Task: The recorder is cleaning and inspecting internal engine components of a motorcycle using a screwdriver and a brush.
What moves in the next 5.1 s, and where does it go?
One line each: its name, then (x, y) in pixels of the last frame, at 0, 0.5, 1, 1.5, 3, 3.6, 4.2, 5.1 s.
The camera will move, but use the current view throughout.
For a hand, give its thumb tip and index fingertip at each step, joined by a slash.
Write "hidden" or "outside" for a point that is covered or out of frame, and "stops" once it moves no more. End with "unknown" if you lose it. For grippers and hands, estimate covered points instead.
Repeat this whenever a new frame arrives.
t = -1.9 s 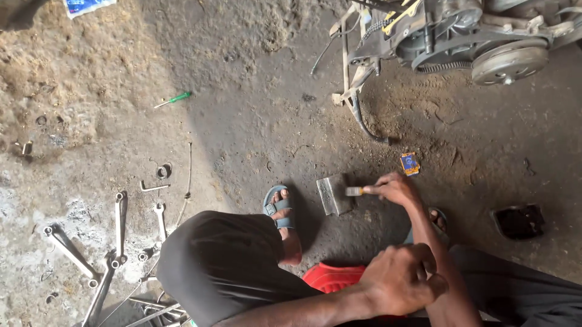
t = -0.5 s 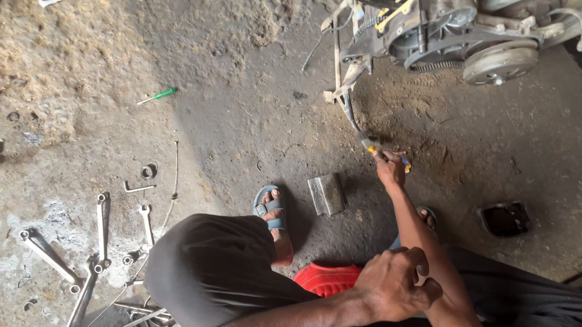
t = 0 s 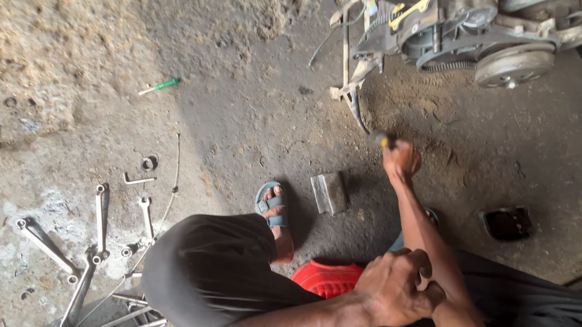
yellow-handled paintbrush: (385, 142) (371, 128) (365, 114) (366, 103) (374, 92) (374, 83) (318, 122) (362, 81)
left hand: (434, 291)/(424, 275) (431, 285)/(420, 269) (436, 296)/(425, 279) (436, 303)/(427, 285) (446, 301)/(432, 287) (447, 304)/(428, 293) (436, 299)/(430, 284) (431, 298)/(426, 286)
right hand: (387, 143)/(391, 144) (377, 129)/(380, 136) (370, 120)/(373, 119) (372, 110)/(374, 114) (375, 100)/(375, 104) (372, 91)/(375, 98) (330, 114)/(330, 112) (364, 102)/(367, 87)

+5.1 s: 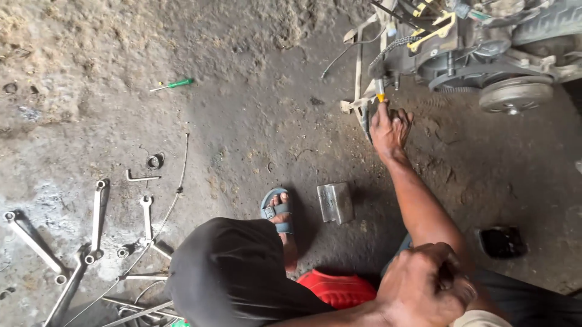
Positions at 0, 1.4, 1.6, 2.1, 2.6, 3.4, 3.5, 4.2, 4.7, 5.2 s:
yellow-handled paintbrush: (380, 94) (385, 96) (394, 116) (361, 104) (394, 102) (378, 80) (399, 78) (396, 85) (422, 72) (416, 65)
left hand: (460, 286)/(452, 277) (459, 278)/(451, 273) (455, 272)/(446, 267) (462, 287)/(454, 278) (465, 291)/(459, 283) (462, 291)/(457, 284) (458, 289)/(453, 285) (454, 289)/(448, 281) (454, 290)/(449, 282) (449, 290)/(445, 283)
right hand: (380, 113)/(384, 100) (390, 115)/(385, 104) (392, 127)/(392, 121) (364, 112)/(369, 113) (383, 108)/(388, 111) (387, 88)/(379, 91) (387, 88)/(381, 89) (386, 97)/(376, 97) (403, 84)/(393, 87) (404, 76)/(395, 83)

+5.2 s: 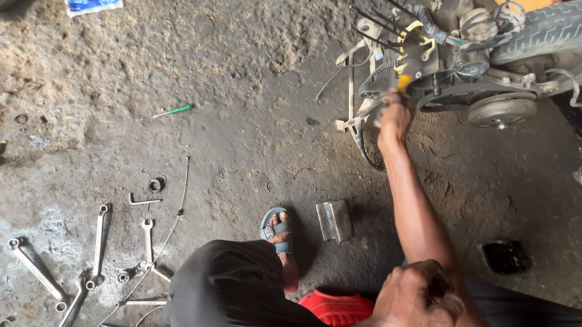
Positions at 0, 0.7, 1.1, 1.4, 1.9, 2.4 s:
yellow-handled paintbrush: (404, 81) (422, 77) (412, 83) (426, 65) (406, 95) (437, 87)
left hand: (446, 298)/(443, 292) (443, 290)/(438, 283) (458, 300)/(450, 292) (463, 298)/(457, 290) (459, 298)/(453, 289) (456, 290)/(450, 285)
right hand: (393, 92)/(385, 98) (427, 80)/(423, 90) (424, 87)/(420, 82) (429, 77)/(421, 82) (409, 104)/(393, 114) (420, 107)/(418, 108)

